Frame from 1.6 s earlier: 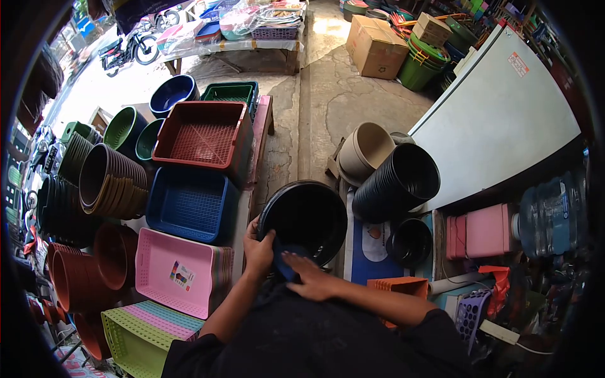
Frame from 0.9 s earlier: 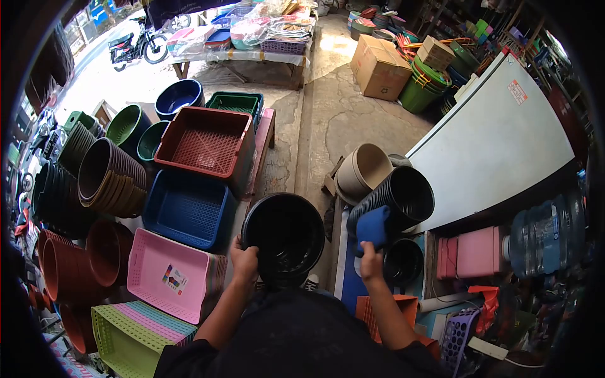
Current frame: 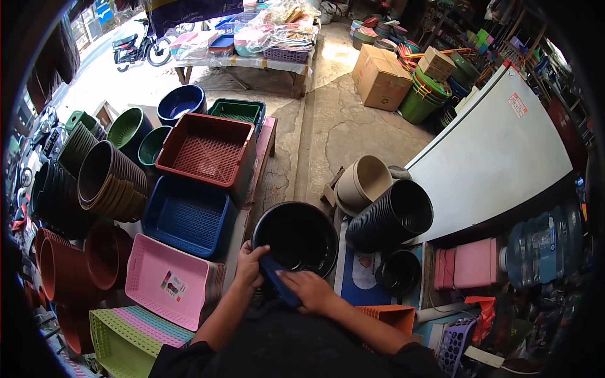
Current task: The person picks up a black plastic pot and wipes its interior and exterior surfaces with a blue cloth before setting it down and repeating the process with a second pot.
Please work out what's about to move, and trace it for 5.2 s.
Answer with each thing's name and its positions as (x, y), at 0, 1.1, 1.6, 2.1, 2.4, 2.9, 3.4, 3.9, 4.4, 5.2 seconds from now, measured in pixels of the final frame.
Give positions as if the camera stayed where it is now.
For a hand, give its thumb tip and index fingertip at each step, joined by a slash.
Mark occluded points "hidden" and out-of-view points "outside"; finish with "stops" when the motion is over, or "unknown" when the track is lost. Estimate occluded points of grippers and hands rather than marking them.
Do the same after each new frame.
blue cloth: (276, 280) (329, 225) (301, 231) (335, 201) (307, 215) (325, 256) (341, 209) (305, 235) (361, 230) (371, 275)
black ribbed plastic pot: (295, 242) (281, 236) (312, 233) (322, 251) (312, 238) (300, 214) (314, 252) (302, 238) (307, 247) (310, 260)
left hand: (265, 244)/(261, 242) (279, 261)/(286, 247) (285, 239)/(287, 239) (296, 271)/(295, 266) (289, 245)/(291, 247) (252, 213)/(273, 212) (264, 229)/(278, 232) (270, 229)/(276, 229) (258, 227)/(279, 231) (273, 232)/(291, 241)
right hand: (295, 301)/(277, 273) (351, 232)/(343, 213) (300, 277)/(291, 238) (334, 216)/(328, 214) (300, 245)/(312, 204) (302, 284)/(316, 252) (345, 225)/(334, 224) (292, 279)/(289, 236) (354, 249)/(363, 220) (371, 279)/(369, 272)

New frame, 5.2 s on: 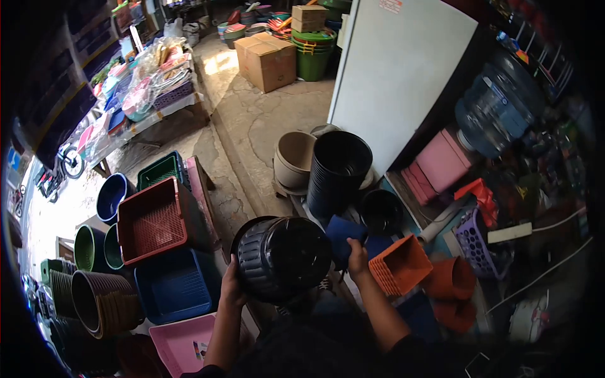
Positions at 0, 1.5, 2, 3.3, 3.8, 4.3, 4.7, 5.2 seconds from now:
blue cloth: (343, 236) (425, 205) (407, 216) (312, 282) (307, 280) (307, 273) (269, 255) hidden
black ribbed plastic pot: (282, 258) (397, 195) (384, 210) (378, 213) stops
black ribbed plastic pot: (283, 283) (283, 283) (283, 283) (287, 288) (293, 289) (286, 282) (285, 259) (283, 263)
left hand: (233, 256)/(254, 253) (380, 207)/(369, 200) (365, 226)/(356, 213) (267, 298)/(255, 294) (267, 296)/(257, 294) (257, 293)/(250, 282) (262, 282)/(249, 267) (258, 287)/(248, 274)
right hand: (344, 240)/(340, 235) (419, 205)/(421, 199) (403, 217)/(407, 210) (308, 272)/(311, 264) (304, 270)/(306, 266) (306, 262)/(307, 262) (273, 264)/(271, 253) (289, 285)/(285, 280)

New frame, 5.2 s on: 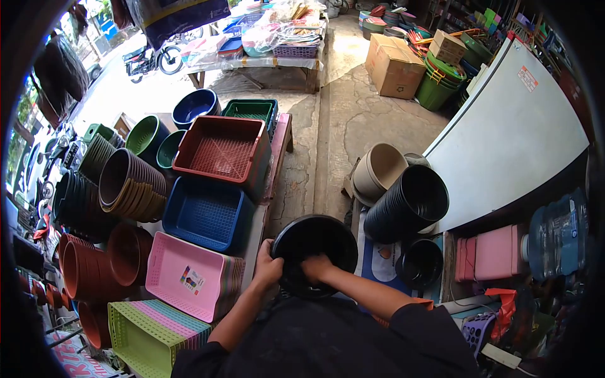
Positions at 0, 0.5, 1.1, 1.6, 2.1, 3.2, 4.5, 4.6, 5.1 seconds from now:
blue cloth: hidden hidden (311, 246) hidden hidden (324, 243) (319, 213) (331, 223) (305, 238)
black ribbed plastic pot: (314, 253) (308, 258) (310, 256) (311, 258) (309, 258) (293, 245) (294, 248) (290, 238) (293, 272)
left hand: (281, 261)/(281, 245) (277, 262)/(279, 248) (282, 271)/(278, 256) (280, 264)/(281, 248) (287, 256)/(284, 248) (265, 247)/(267, 231) (266, 255)/(266, 236) (262, 251)/(261, 233) (272, 247)/(271, 237)
right hand: (307, 275)/(306, 269) (318, 260)/(318, 253) (317, 230)/(304, 230) (329, 262)/(329, 259) (289, 263)/(284, 263) (329, 265)/(322, 242) (317, 236)/(328, 208) (321, 243)/(341, 220) (318, 257)/(318, 227)

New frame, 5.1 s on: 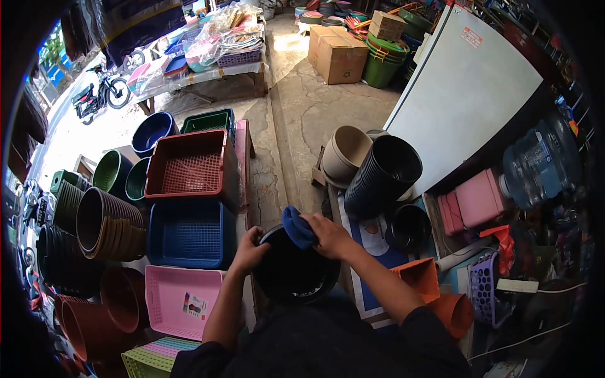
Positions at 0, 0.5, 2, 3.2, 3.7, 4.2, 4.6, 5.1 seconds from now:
blue cloth: (298, 228) (326, 234) (301, 200) (307, 210) (332, 160) (300, 200) (341, 183) (324, 191)
black ribbed plastic pot: (296, 265) (288, 232) (314, 213) (290, 175) (316, 207) (292, 204) (299, 211) (293, 212)
left hand: (268, 246)/(263, 237) (262, 244)/(254, 234) (294, 229)/(293, 225) (249, 194)/(265, 184) (263, 206)/(278, 204) (272, 209)/(270, 204) (266, 223)/(273, 217) (272, 222)/(268, 212)
right hand: (315, 243)/(307, 213) (314, 247)/(331, 235) (317, 221)/(300, 178) (302, 238)/(308, 201) (344, 168)/(331, 177) (300, 237)/(289, 200) (342, 198)/(340, 179) (330, 222)/(319, 190)

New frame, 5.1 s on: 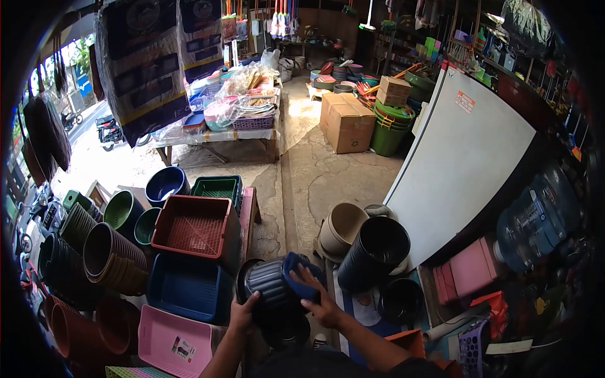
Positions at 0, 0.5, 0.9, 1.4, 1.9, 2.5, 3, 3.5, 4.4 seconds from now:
blue cloth: (302, 275) (320, 275) (317, 300) (317, 327) (362, 333) (442, 310) (421, 328) (406, 327) (373, 323)
black ribbed plastic pot: (276, 288) (282, 298) (275, 296) (292, 304) (334, 311) (414, 296) (415, 296) (407, 299) (399, 297)
left hand: (256, 294)/(255, 285) (257, 300)/(259, 293) (255, 297)/(256, 289) (296, 336)/(295, 321) (315, 336)/(313, 322) (387, 302)/(380, 288) (397, 292)/(395, 281) (389, 299)/(387, 287) (325, 315)/(323, 309)
right hand: (304, 302)/(298, 274) (322, 293)/(321, 270) (316, 319)/(316, 298) (318, 317)/(330, 307) (355, 328)/(366, 320) (435, 308)/(442, 305) (425, 314)/(432, 315) (416, 319)/(419, 318) (370, 315)/(376, 311)

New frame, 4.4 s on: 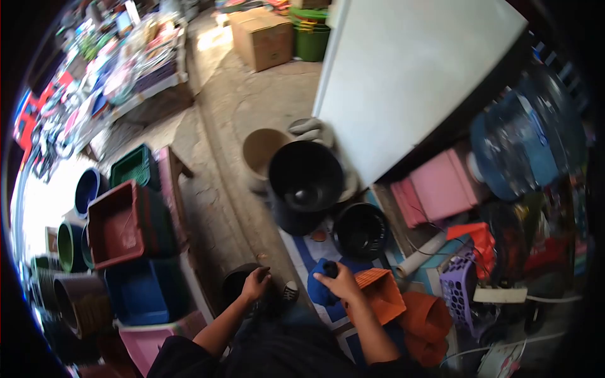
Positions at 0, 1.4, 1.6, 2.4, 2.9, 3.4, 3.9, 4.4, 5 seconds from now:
blue cloth: (323, 283) (267, 295) (264, 295) hidden hidden hidden hidden (163, 321) (186, 291)
black ribbed plastic pot: (246, 287) (243, 295) (233, 296) (191, 316) (184, 322) (181, 332) (180, 330) (176, 326) (173, 328)
left hand: (270, 277)/(268, 269) (227, 306)/(219, 306) (214, 314)/(204, 303) (191, 348)/(158, 330) (184, 351)/(163, 342) (181, 357)/(160, 346) (183, 355)/(158, 345) (181, 349)/(160, 343) (172, 351)/(148, 338)
right hand: (316, 275)/(325, 265) (259, 286)/(265, 279) (256, 285)/(262, 280) (195, 306)/(192, 294) (213, 305)/(213, 300) (212, 307)/(209, 303) (197, 336)/(199, 329) (160, 322)/(166, 322) (209, 311)/(193, 304)

